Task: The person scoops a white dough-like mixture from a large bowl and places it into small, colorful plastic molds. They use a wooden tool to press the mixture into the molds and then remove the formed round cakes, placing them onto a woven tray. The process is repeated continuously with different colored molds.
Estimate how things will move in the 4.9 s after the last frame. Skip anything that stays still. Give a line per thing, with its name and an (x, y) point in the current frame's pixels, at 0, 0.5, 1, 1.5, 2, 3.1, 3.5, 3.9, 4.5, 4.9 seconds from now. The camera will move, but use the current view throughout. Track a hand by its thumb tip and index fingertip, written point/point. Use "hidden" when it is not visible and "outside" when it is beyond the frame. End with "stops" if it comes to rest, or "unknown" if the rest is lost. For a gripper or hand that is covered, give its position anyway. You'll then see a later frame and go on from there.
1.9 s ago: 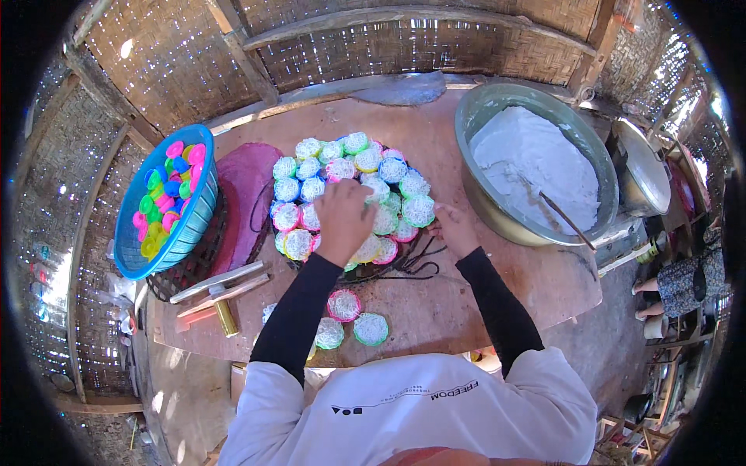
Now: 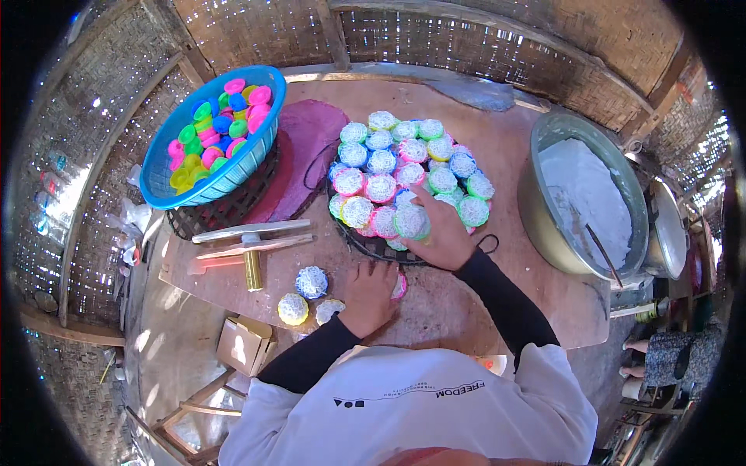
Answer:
pink mold filled with dough: (396, 284) (363, 220) (380, 194) stops
green mold filled with dough: (366, 310) (366, 310) (366, 310) (366, 310) (365, 309) (429, 184) stops
blue mold filled with dough: (311, 282) (311, 282) (311, 282) (311, 282) (314, 283) (319, 274) (313, 272) (315, 275) (389, 167) (393, 166)
yellow mold filled with dough: (293, 309) (293, 309) (293, 309) (293, 309) (293, 309) (293, 309) (293, 309) (298, 311) (306, 207) (358, 158)
left hand: (394, 301)/(393, 263) (366, 242)/(359, 201) (376, 215)/(377, 177) (318, 259)/(318, 214) (319, 299)/(323, 260) (322, 289)/(328, 250) (286, 303)/(276, 259) (303, 326)/(298, 295) (315, 230)/(309, 186) (356, 178)/(362, 143)
right hand: (409, 242)/(417, 189) (398, 239)/(405, 186) (417, 244)/(423, 197) (388, 317)/(370, 277) (374, 324)/(349, 282) (429, 194)/(421, 150) (335, 290)/(306, 257) (326, 286)/(290, 263) (401, 185)/(374, 149) (407, 172)/(386, 131)

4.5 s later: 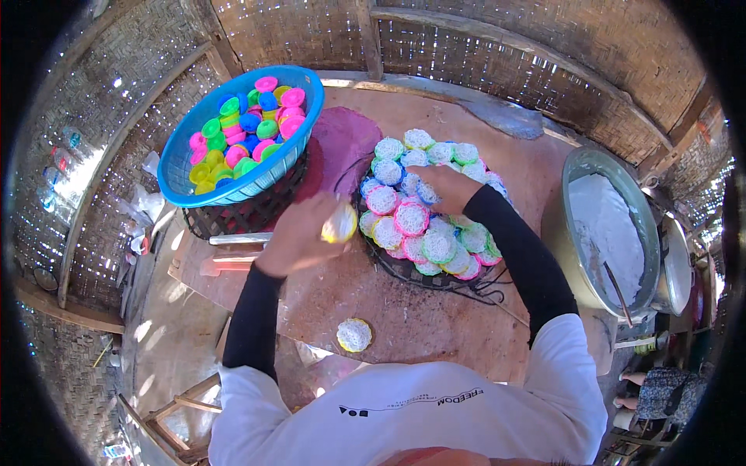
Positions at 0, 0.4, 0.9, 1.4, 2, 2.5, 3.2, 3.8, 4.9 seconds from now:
yellow mold filled with dough: (339, 224) (393, 177) (394, 182) stops
yellow mold filled with dough: (354, 334) (354, 334) (354, 334) (348, 340) (468, 171) (460, 173) (469, 180) stops
left hand: (345, 248)/(342, 201) (388, 197)/(397, 161) (387, 187)/(387, 146) (297, 258)/(282, 236) (313, 286)/(309, 271) (322, 291)/(317, 276) (306, 265)/(305, 270) (295, 295)/(278, 267) (260, 150)/(254, 146)
right hand: (432, 208)/(408, 168) (441, 197)/(426, 152) (434, 203)/(424, 159) (359, 358)/(330, 336) (458, 186)/(459, 150) (453, 187)/(464, 154) (505, 165)/(505, 159) (362, 208)/(359, 197) (300, 130)/(289, 122)

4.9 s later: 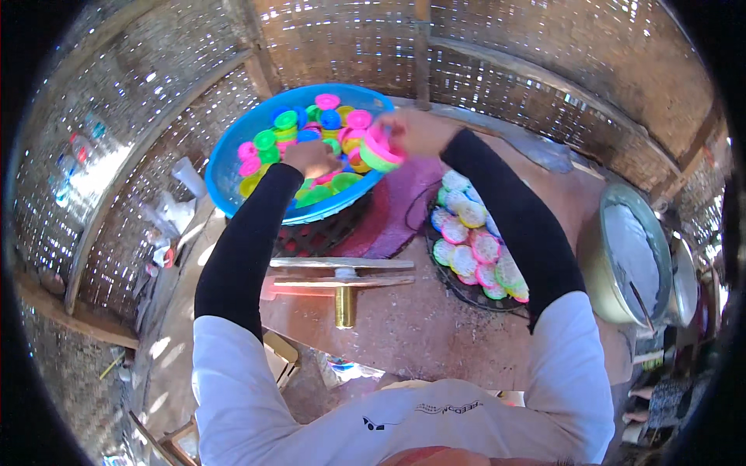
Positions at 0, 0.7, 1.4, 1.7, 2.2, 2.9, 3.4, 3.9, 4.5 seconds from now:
wooden press handle with brass cylinder: (345, 292) (345, 292) (345, 292) (345, 292) (345, 292) (345, 292) (330, 308) (299, 350) (393, 340)
wooden press handle with white plunger: (345, 263) (345, 263) (345, 263) (345, 263) (345, 263) (345, 263) (328, 286) (279, 360) (409, 329)
empty pink plastic mold: (379, 142) (451, 341) (493, 347) stops
green plastic mold: (375, 158) (439, 347) (447, 346) stops
green plastic mold: hidden (428, 282) (429, 309) (429, 309) (429, 309) (429, 309) (421, 305) (422, 289) (418, 287)
empty yellow plastic mold: hidden (439, 298) hidden hidden hidden hidden hidden (436, 317) (436, 317)
green plastic mold: hidden hidden hidden hidden (322, 192) (478, 323) stops
left hand: (328, 169)/(318, 164) (411, 268)/(404, 263) (341, 228)/(324, 229) (292, 234)/(274, 211) (307, 296)/(299, 286) (348, 307)/(325, 289) (328, 309)/(308, 293) (292, 341)/(272, 325) (406, 321)/(389, 303)
right hand: (386, 155)/(372, 145) (463, 339)/(455, 326) (517, 292)/(513, 282) (374, 172)/(376, 166) (329, 192)/(327, 183) (490, 313)/(491, 308) (429, 300)/(434, 292) (430, 272)/(430, 275) (470, 333)/(464, 317)

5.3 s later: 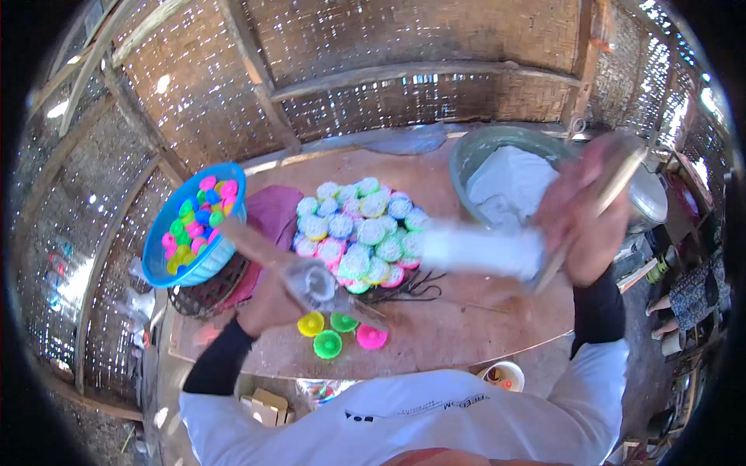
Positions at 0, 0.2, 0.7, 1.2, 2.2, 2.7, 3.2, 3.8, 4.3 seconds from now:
wooden press handle with brass cylinder: (309, 283) (383, 295) (328, 245) (381, 201) (238, 221) (272, 215) (198, 283) (290, 304) (314, 330)
wooden press handle with white plunger: (548, 248) (500, 184) (327, 152) (324, 161) (212, 205) (234, 205) (307, 283) (401, 267) (380, 293)
long dough spatula: (556, 232) (556, 232) (541, 221) (498, 199) (312, 239) (345, 270) (528, 221) stops
left hand: (336, 310)/(340, 289) (412, 302)/(415, 274) (314, 168)/(307, 154) (361, 176)/(340, 167) (264, 208)/(242, 197) (265, 213)/(241, 208) (234, 283)/(221, 262) (324, 310)/(307, 293) (346, 348)/(327, 316)
right hand: (569, 196)/(568, 171) (558, 153)/(549, 159) (543, 223)/(551, 220) (561, 222)/(549, 202) (382, 285)/(364, 258) (410, 297)/(396, 276) (415, 230)/(379, 256) (394, 283)/(388, 224) (373, 347)/(360, 243)

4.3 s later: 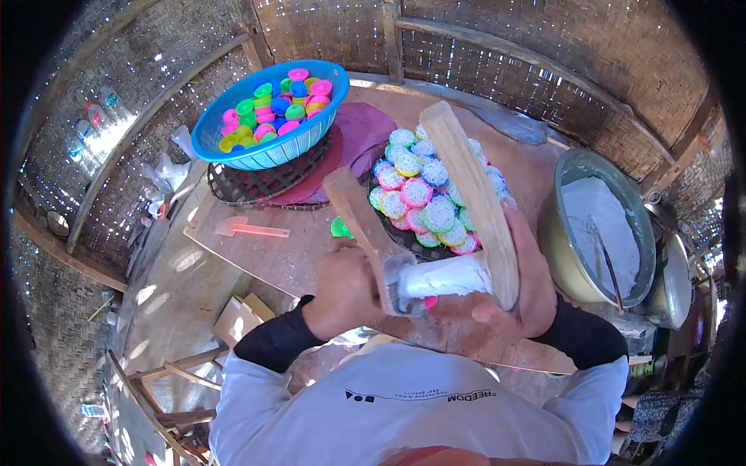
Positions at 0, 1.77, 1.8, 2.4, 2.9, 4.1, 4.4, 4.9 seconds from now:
wooden press handle with brass cylinder: (390, 277) (347, 273) (347, 273) (345, 268) (345, 262) (379, 245) (401, 230) (312, 272)
wooden press handle with white plunger: (487, 266) (385, 262) (385, 262) (381, 261) (389, 261) (422, 249) (438, 229) (298, 236)
left hand: (406, 305)/(401, 265) (278, 228)/(285, 228) (279, 228)/(287, 228) (277, 223)/(286, 230) (286, 223)/(293, 228) (372, 273)/(383, 265) (371, 283)/(380, 270) (329, 258)/(320, 234)
right hand: (468, 322)/(504, 209) (410, 263)/(429, 295) (410, 263)/(430, 296) (406, 270)/(442, 287) (414, 270)/(443, 286) (441, 264)/(435, 273) (453, 250)/(444, 258) (399, 261)/(394, 268)

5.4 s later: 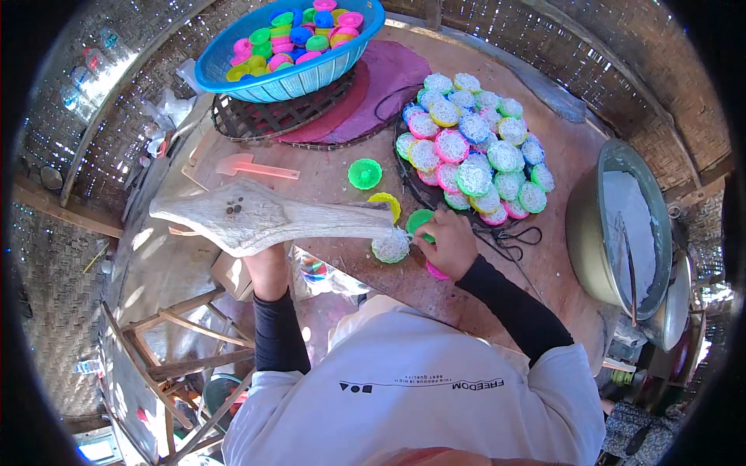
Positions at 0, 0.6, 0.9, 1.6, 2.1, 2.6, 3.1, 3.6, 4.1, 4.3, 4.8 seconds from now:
wooden press handle with brass cylinder: (251, 239) (253, 237) (252, 237) (251, 237) (252, 233) (252, 232) (226, 258) (422, 180) (353, 229) (380, 244) (441, 248)
wooden press handle with white plunger: (239, 214) (237, 211) (237, 210) (236, 210) (238, 207) (239, 205) (276, 210) (468, 180) (629, 281) (615, 266) (521, 171)
left hand: (273, 219)/(262, 204) (274, 215)/(260, 203) (272, 216)/(256, 203) (268, 213)/(257, 204) (275, 212)/(253, 196) (275, 209)/(254, 195) (308, 209)/(276, 188) (407, 198)/(418, 162) (382, 242)/(377, 215) (398, 245)/(399, 204) (505, 233)/(506, 184)
right hand: (418, 243)/(422, 237) (416, 237)/(412, 232) (412, 234)/(403, 226) (403, 227)/(404, 222) (413, 231)/(405, 226) (416, 237)/(408, 231) (451, 194)/(450, 175) (461, 57)/(464, 49) (673, 234)/(685, 224) (674, 229)/(682, 225) (579, 181)/(564, 182)

